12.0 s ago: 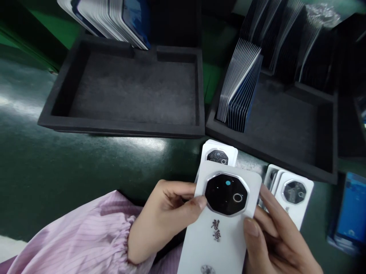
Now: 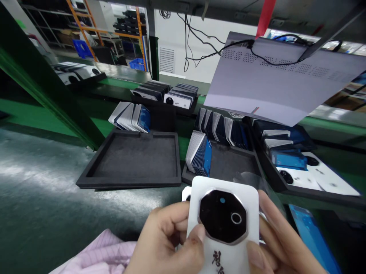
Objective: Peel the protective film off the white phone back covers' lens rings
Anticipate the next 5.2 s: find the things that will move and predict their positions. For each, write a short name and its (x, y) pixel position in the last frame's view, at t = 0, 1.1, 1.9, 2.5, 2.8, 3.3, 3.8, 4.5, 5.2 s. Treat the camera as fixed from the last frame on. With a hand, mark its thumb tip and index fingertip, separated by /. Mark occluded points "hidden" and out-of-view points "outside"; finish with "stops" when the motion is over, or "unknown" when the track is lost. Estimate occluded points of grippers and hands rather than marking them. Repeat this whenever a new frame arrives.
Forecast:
white phone back cover: (220, 247) (189, 263) hidden hidden (133, 210) (161, 189) (173, 212) (170, 216) (168, 210)
small piece of red tape: (261, 32) (261, 32) (258, 28) (220, 107) (174, 182) (167, 175) (172, 194) (170, 189) (169, 181)
left hand: (223, 230)/(202, 246) outside/(214, 237) unknown

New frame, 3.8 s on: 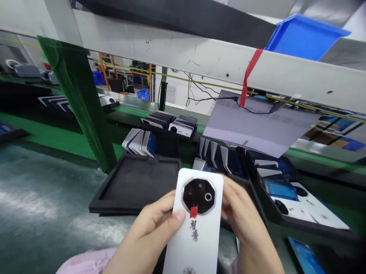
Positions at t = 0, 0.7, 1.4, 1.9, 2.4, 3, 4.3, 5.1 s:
white phone back cover: (194, 227) (194, 228) (191, 225) (181, 232) (179, 226) (182, 230) (189, 231) (187, 215)
small piece of red tape: (194, 212) (191, 208) (189, 202) (176, 218) (178, 203) (186, 213) (190, 210) (184, 196)
clear protective lens film: hidden (224, 185) (221, 185) (210, 184) (210, 190) hidden (198, 195) (188, 181)
left hand: (194, 205)/(201, 196) (195, 204)/(200, 198) (192, 197)/(200, 192) (187, 198)/(183, 212) (182, 192)/(192, 187) (189, 199)/(196, 197) (183, 200)/(193, 195) (178, 191)/(182, 182)
right hand: (214, 179)/(209, 193) (229, 183)/(223, 186) (222, 185)/(223, 190) (213, 178)/(210, 186) (215, 200)/(208, 198) (209, 186)/(209, 191) (204, 188)/(205, 195) (188, 213)/(185, 207)

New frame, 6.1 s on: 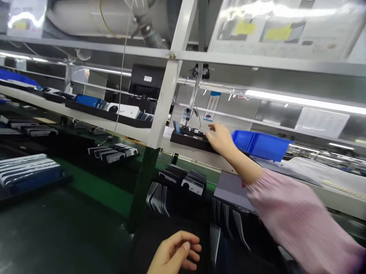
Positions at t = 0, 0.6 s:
left hand: (197, 236)/(199, 242) outside
right hand: (200, 131)/(203, 125) outside

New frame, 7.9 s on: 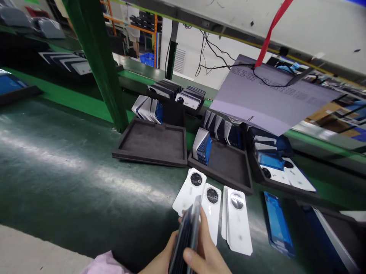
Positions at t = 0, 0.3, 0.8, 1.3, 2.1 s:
stack of white phone back covers: (188, 237) (189, 245) (190, 257) (190, 257) (184, 260)
right hand: (186, 249)/(195, 202) (186, 228)/(199, 198) (189, 243)/(191, 216) (193, 249)/(195, 214) (191, 247)/(191, 212)

